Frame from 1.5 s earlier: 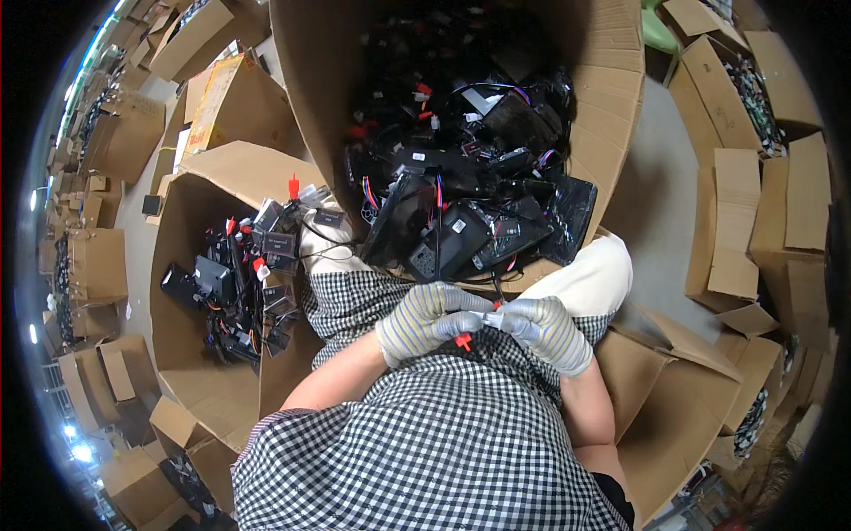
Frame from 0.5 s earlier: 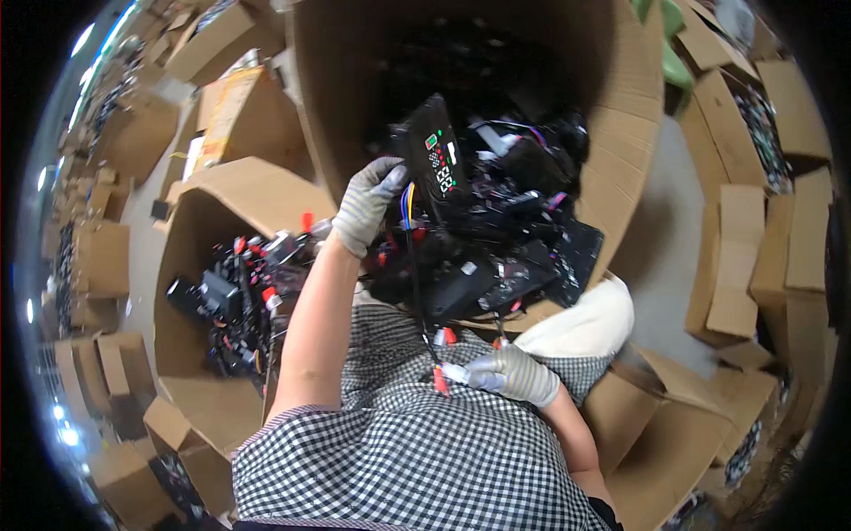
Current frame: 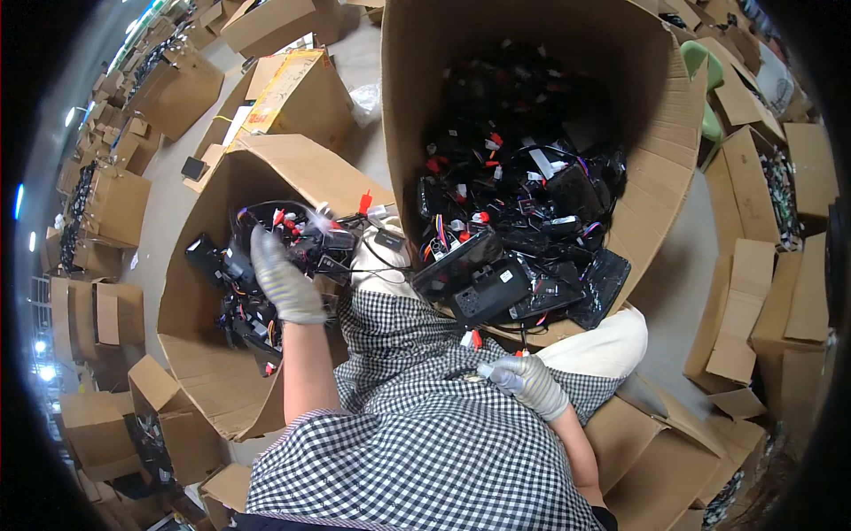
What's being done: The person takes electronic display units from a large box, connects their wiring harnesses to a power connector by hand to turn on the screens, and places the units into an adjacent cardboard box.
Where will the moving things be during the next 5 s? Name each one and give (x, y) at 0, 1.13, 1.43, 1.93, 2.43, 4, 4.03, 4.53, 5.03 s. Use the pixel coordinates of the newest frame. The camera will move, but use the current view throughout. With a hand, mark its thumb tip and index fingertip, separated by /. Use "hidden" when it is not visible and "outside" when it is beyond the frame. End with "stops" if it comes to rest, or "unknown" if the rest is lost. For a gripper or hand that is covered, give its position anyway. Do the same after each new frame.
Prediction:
white power connector with colored wires: (485, 370) (508, 321) (493, 328) (482, 377) (482, 370) (463, 371) (466, 371) (470, 372) (496, 353)
black display unit with wiring harness: (456, 263) (417, 329) (457, 272) (468, 283) (465, 275) (257, 229) stops
black display unit with wiring harness: hidden hidden hidden hidden hidden hidden hidden (484, 279) (542, 219)
left hand: (274, 232)/(271, 217) (474, 245)/(410, 152) (460, 334)/(461, 305) (459, 381)/(473, 357) (458, 361)/(469, 332) (430, 267)/(437, 242) (457, 266)/(474, 244) (499, 242)/(500, 234) (483, 178)/(491, 194)
right hand: (488, 374)/(482, 375) (516, 318)/(505, 324) (498, 333)/(486, 330) (490, 389)/(479, 383) (499, 371)/(479, 384) (472, 373)/(469, 372) (472, 374)/(469, 371) (476, 375)/(473, 373) (500, 357)/(495, 367)

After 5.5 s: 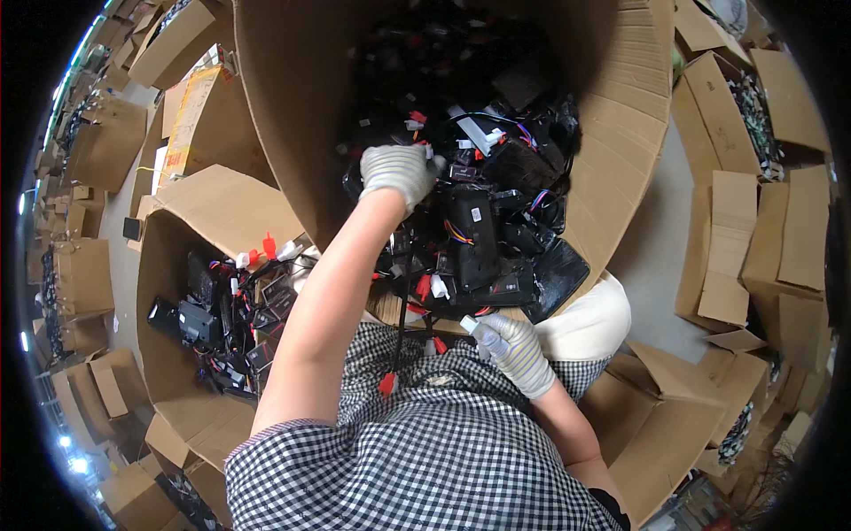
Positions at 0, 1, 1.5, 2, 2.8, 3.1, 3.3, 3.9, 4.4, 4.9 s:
white power connector with colored wires: (469, 324) (540, 340) (488, 380) (440, 401) (433, 368) (434, 362) (444, 348) (466, 330) (487, 352) (475, 385)
black display unit with wiring harness: (475, 236) (414, 210) (435, 218) (451, 209) (217, 319) (189, 316) stops
black display unit with wiring harness: hidden hidden hidden hidden hidden hidden hidden hidden (396, 352) (446, 302)
left hand: (442, 164)/(416, 161) (475, 333)/(495, 306) (476, 393)/(478, 363) (446, 226)/(440, 207) (176, 344)/(176, 324) (394, 196)/(396, 170) (456, 124)/(460, 105) (399, 200)/(399, 184) (406, 410)/(418, 359) (422, 365)/(434, 359)
right hand: (478, 328)/(469, 331) (555, 356)/(533, 333) (497, 384)/(484, 389) (453, 412)/(443, 402) (438, 372)/(437, 373) (441, 364)/(437, 363) (450, 351)/(448, 353) (469, 335)/(469, 341) (503, 369)/(486, 346) (477, 396)/(474, 379)

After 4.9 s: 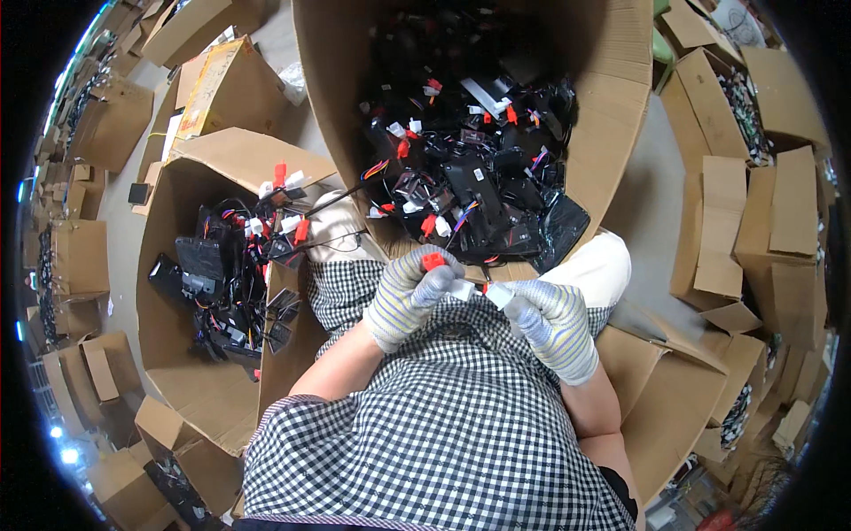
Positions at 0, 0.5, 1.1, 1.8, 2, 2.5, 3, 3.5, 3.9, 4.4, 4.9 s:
white power connector with colored wires: (499, 295) (461, 286) (453, 325) (454, 312) (454, 307) (467, 290) (467, 307) (471, 308) (473, 277) (524, 275) (583, 309)
black display unit with wiring harness: (476, 196) (474, 187) (479, 208) (187, 251) (196, 262) stops
black display unit with wiring harness: hidden hidden hidden hidden hidden hidden (497, 228) (554, 92) (481, 217) (484, 221) (521, 251)
left hand: (449, 270)/(456, 275) (455, 241)/(453, 271) (472, 217)/(479, 204) (176, 270)/(184, 242) (299, 203)/(296, 180) (546, 183)/(543, 174) (466, 196)/(467, 188) (439, 120)/(434, 107) (455, 283)/(442, 267) (484, 303)/(491, 286) (542, 323)/(560, 277)
right hand: (503, 302)/(496, 292) (486, 299)/(491, 279) (462, 328)/(465, 321) (458, 317)/(461, 307) (459, 315)/(463, 305) (477, 300)/(476, 298) (482, 313)/(466, 303) (485, 317)/(464, 298) (487, 280)/(469, 285) (528, 286)/(514, 279) (599, 310)/(576, 309)

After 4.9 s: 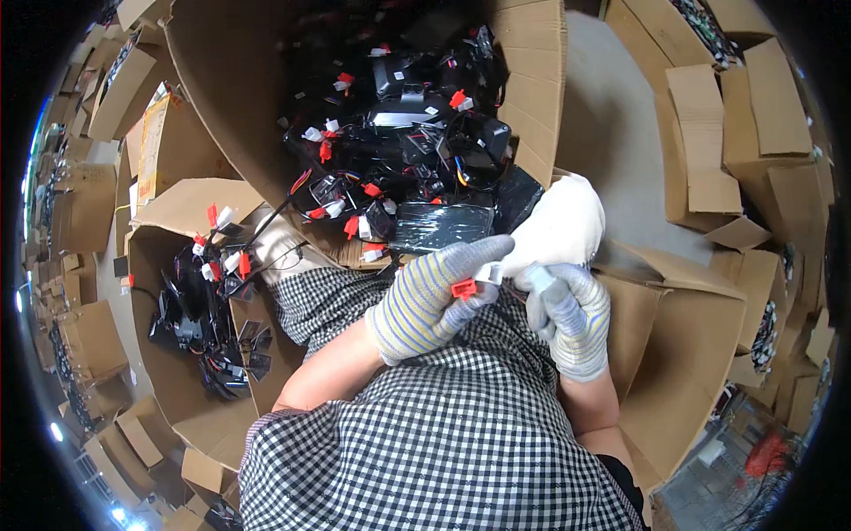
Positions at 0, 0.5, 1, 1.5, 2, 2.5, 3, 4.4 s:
white power connector with colored wires: (536, 276) (499, 287) (463, 299) (450, 293) (525, 142) (384, 262) (403, 252) (399, 264)
black display unit with wiring harness: (443, 227) (442, 230) (443, 230) (439, 228) (435, 227) (396, 230) (409, 234) (434, 229)
black display unit with wiring harness: hidden hidden hidden hidden hidden (393, 177) (382, 203) (392, 200)
left hand: (486, 302)/(500, 244) (462, 304)/(474, 269) (445, 305)/(452, 283) (438, 303)/(443, 277) (415, 285)/(413, 270) (313, 257)/(330, 217) (302, 245)/(326, 229) (386, 282)/(385, 249)
right hand: (553, 274)/(529, 277) (522, 283)/(497, 303) (474, 287)/(454, 310) (459, 283)/(451, 311) (528, 134)/(516, 140) (404, 267)/(392, 259) (410, 257)/(408, 260) (402, 251)/(404, 290)

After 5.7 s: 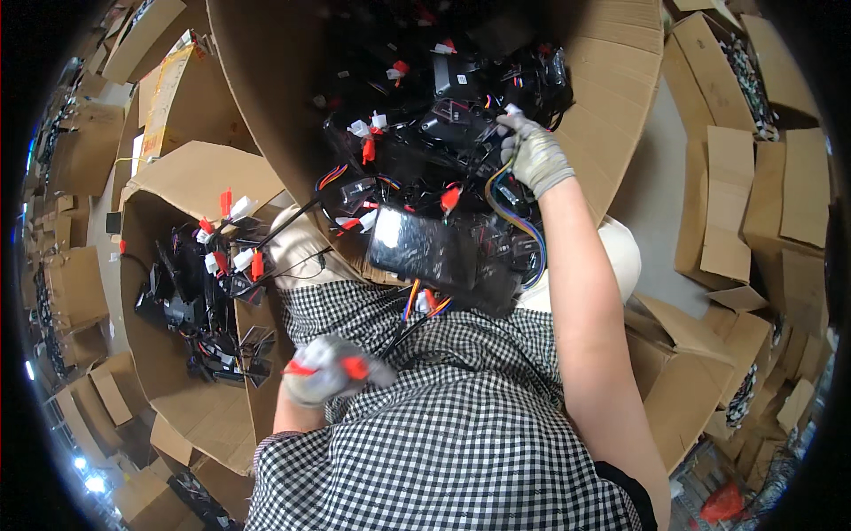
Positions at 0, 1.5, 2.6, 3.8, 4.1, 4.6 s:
white power connector with colored wires: (513, 112) (437, 316) (441, 185) (532, 94) (469, 76) (461, 205)
black display unit with wiring harness: (423, 248) (433, 268) (441, 281) (448, 266) (460, 263) (460, 276)
left hand: (338, 362)/(366, 360) (424, 315)/(428, 303) (409, 329)/(419, 316) (390, 275)/(407, 263) (390, 251)/(407, 249) (393, 264)/(399, 239)
right hand: (512, 113)/(504, 117) (449, 321)/(454, 334) (452, 190)/(453, 202) (527, 105)/(520, 111) (472, 71)/(479, 76) (471, 215)/(460, 205)

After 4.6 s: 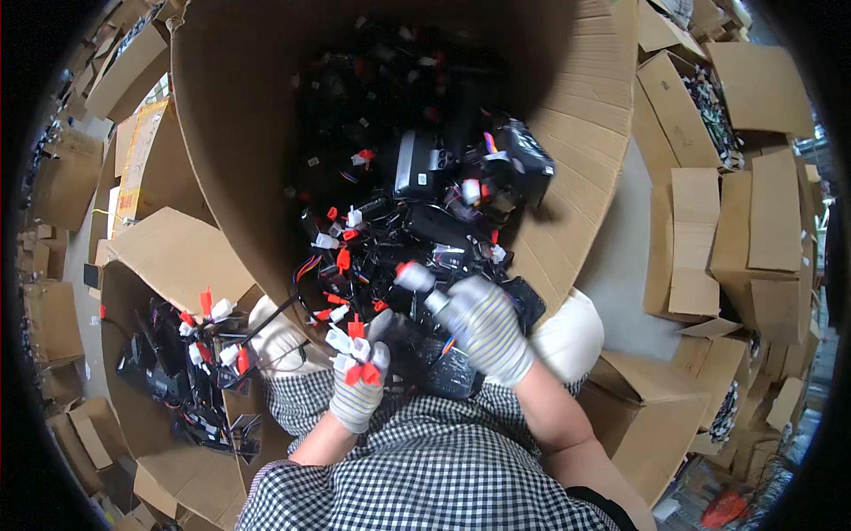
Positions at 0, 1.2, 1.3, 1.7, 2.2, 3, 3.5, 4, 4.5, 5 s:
white power connector with colored wires: (436, 303) (466, 259) (503, 279) (396, 251) (416, 276) (451, 416) (446, 423) (451, 416) (438, 424) (439, 421)
black display unit with wiring harness: (436, 361) (422, 329) (427, 330) (431, 344) (481, 358) (502, 354) (495, 343) stops
black display unit with wiring harness: (521, 159) (437, 268) (436, 271) (356, 278) (383, 297) (422, 330) (419, 321) stops
left hand: (372, 352)/(377, 327) (403, 391)/(406, 364) (404, 392)/(409, 366) (393, 386)/(419, 361) (401, 399)/(439, 376) (425, 406)/(434, 391) (431, 425)/(438, 407) (416, 411)/(420, 388) (419, 422)/(423, 401) (424, 423)/(428, 403)
right hand: (445, 312)/(435, 302) (468, 269)/(461, 268) (503, 278)/(490, 287) (405, 263)/(399, 256) (435, 286)/(435, 289) (461, 419)/(458, 420) (458, 428)/(450, 431) (461, 417)/(451, 432) (447, 433)/(446, 436) (447, 427)/(441, 434)

